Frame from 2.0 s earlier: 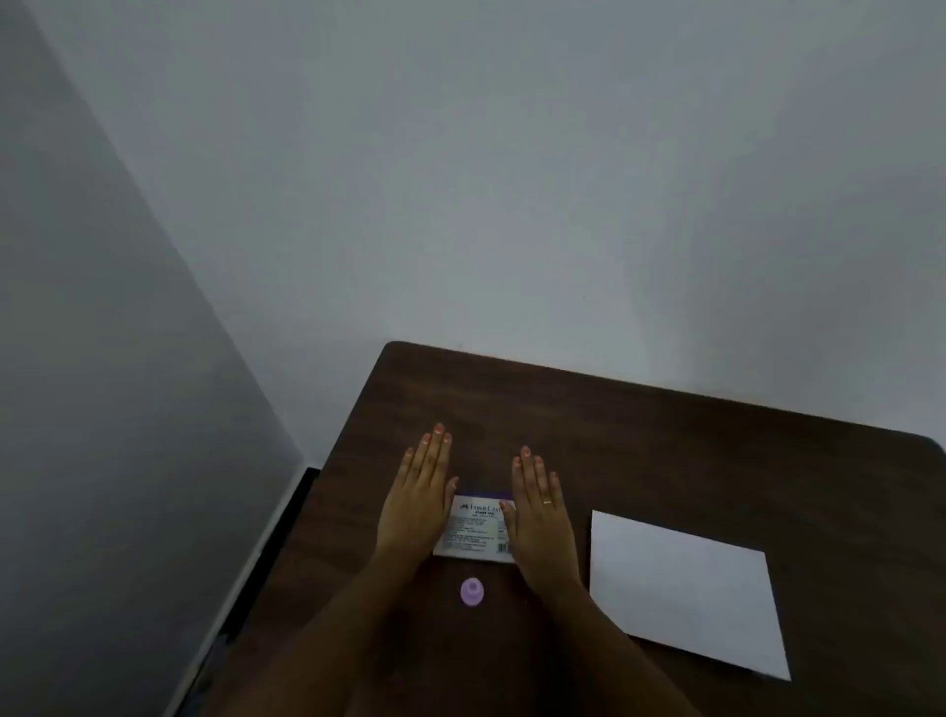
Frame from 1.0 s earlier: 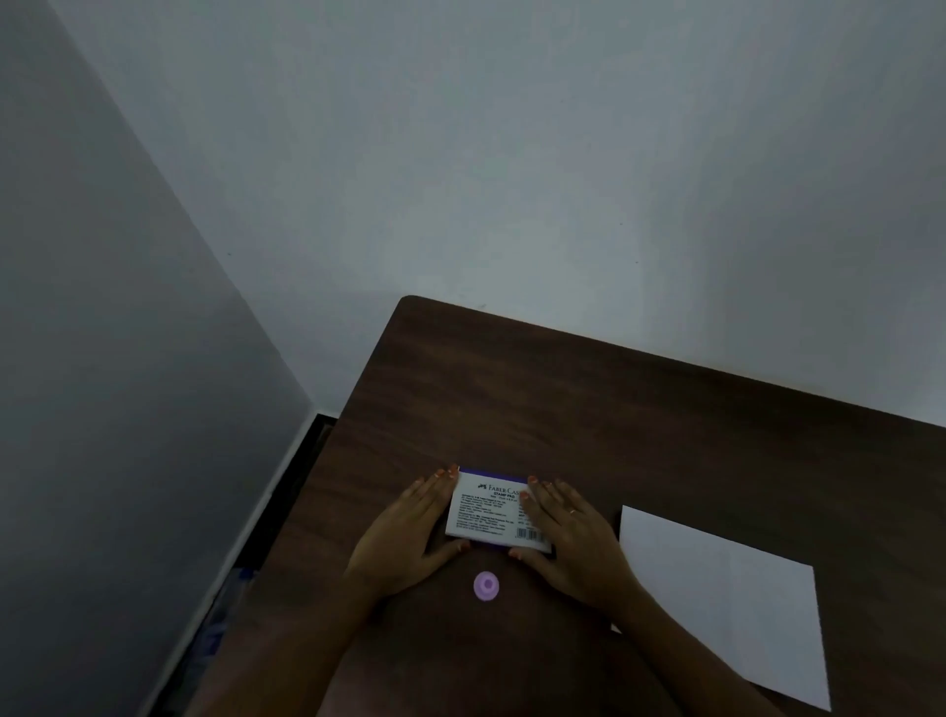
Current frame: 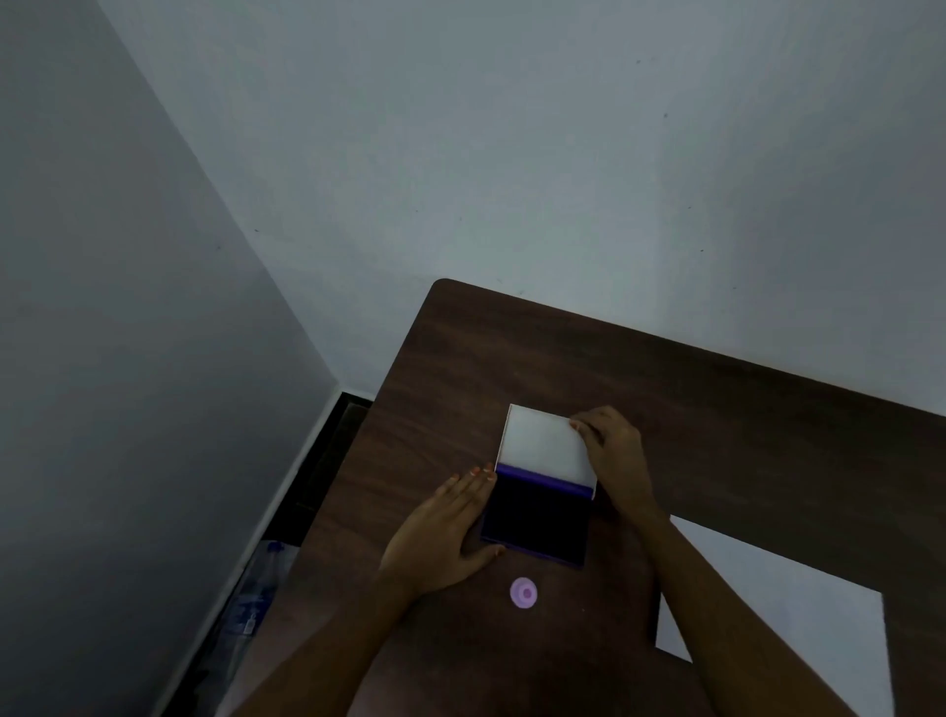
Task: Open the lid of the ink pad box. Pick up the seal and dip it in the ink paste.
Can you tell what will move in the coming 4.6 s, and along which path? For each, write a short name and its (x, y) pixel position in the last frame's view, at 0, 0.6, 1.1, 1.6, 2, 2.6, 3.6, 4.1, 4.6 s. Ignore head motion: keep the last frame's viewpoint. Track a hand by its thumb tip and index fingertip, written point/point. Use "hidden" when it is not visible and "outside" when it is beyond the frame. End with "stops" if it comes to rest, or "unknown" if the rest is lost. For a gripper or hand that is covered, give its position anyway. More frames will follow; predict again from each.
small pink seal stamp: (523, 593) (523, 593) (529, 591) (574, 611) (643, 608) (579, 537) (518, 507) (544, 494) (643, 519)
left hand: (503, 542)/(492, 469) (501, 527)/(489, 464) (499, 595)/(503, 568) (553, 647)/(552, 617) (546, 631)/(541, 596) (516, 559)/(488, 492) (521, 551)/(488, 482) (522, 549)/(484, 479) (528, 540)/(495, 476)
right hand: (582, 427)/(576, 422) (532, 534)/(526, 516) (524, 599)/(523, 591) (581, 625)/(572, 608) (656, 646)/(643, 617) (575, 541)/(578, 531) (513, 509)/(514, 502) (538, 497)/(541, 490) (656, 535)/(631, 516)

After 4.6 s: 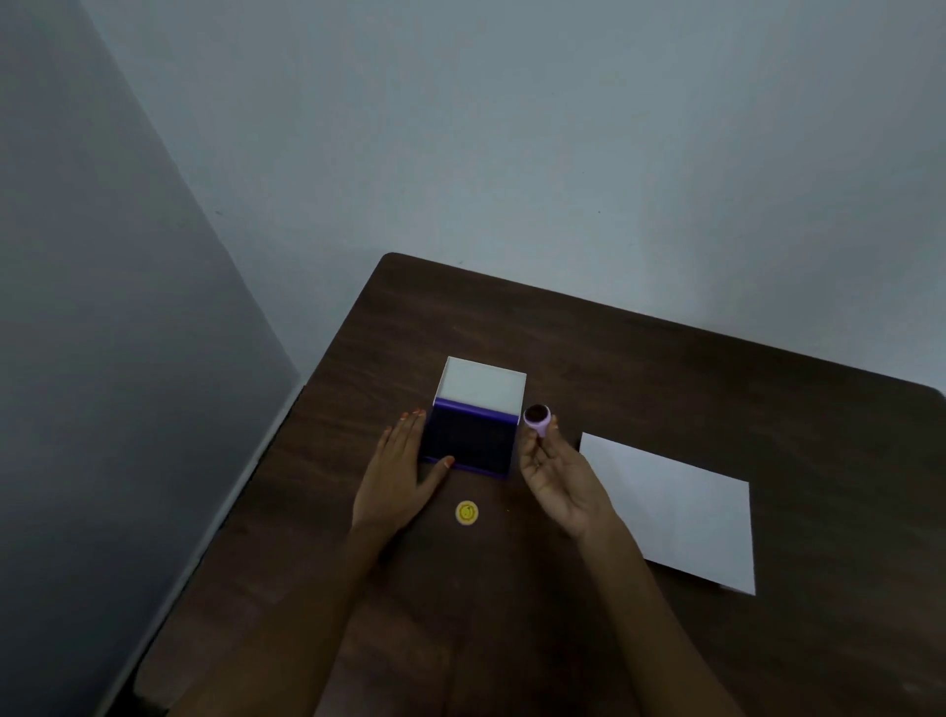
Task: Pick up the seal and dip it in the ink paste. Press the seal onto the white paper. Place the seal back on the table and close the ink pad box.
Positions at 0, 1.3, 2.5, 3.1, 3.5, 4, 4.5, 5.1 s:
small pink seal stamp: (538, 420) (595, 445) (582, 448) (582, 448) (622, 435) (659, 443) (639, 445) (521, 485)
left hand: (450, 455)/(421, 405) (603, 507)/(569, 439) (597, 534)/(562, 465) (593, 534)/(563, 466) (606, 508)/(569, 438) (602, 507)/(564, 439) (567, 489)/(559, 445) (464, 526)/(461, 489)
right hand: (542, 422)/(526, 416) (590, 439)/(598, 439) (580, 447)/(593, 448) (579, 445)/(591, 450) (618, 432)/(615, 432) (664, 443)/(656, 448) (643, 441)/(633, 452) (524, 489)/(523, 475)

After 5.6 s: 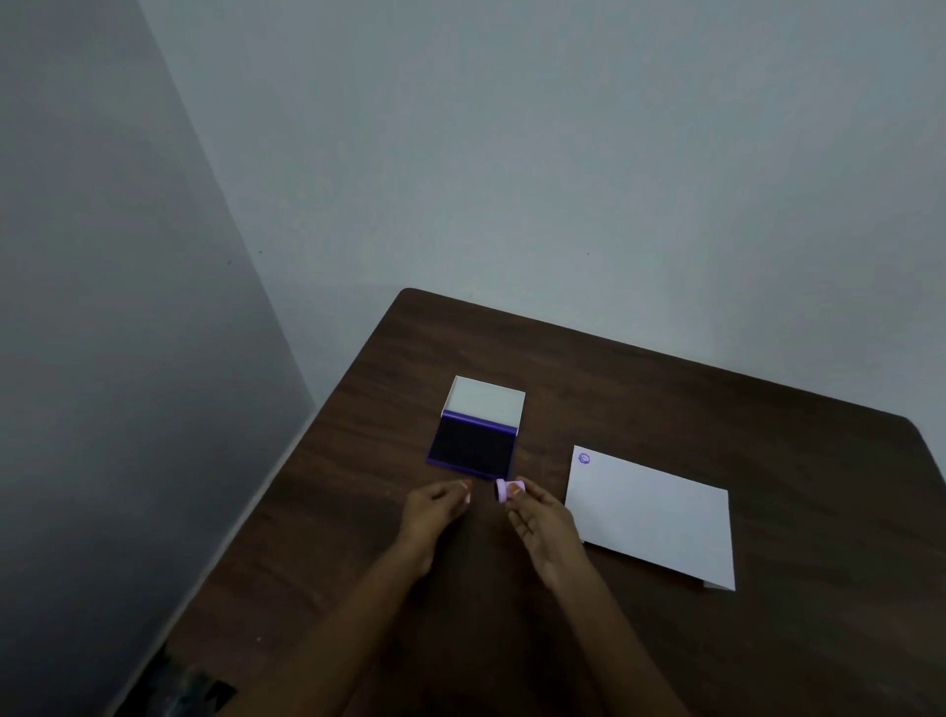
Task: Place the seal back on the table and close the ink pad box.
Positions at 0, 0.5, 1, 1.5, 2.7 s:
small pink seal stamp: (508, 489) (490, 477) (487, 483) (464, 498) (462, 503)
left hand: (467, 493)/(471, 485) (467, 479)/(482, 473) (469, 489)/(474, 480) (404, 465)/(419, 469) (445, 370)/(440, 357)
right hand: (509, 490)/(509, 482) (482, 480)/(490, 470) (473, 486)/(485, 475) (455, 500)/(457, 494) (521, 383)/(528, 367)

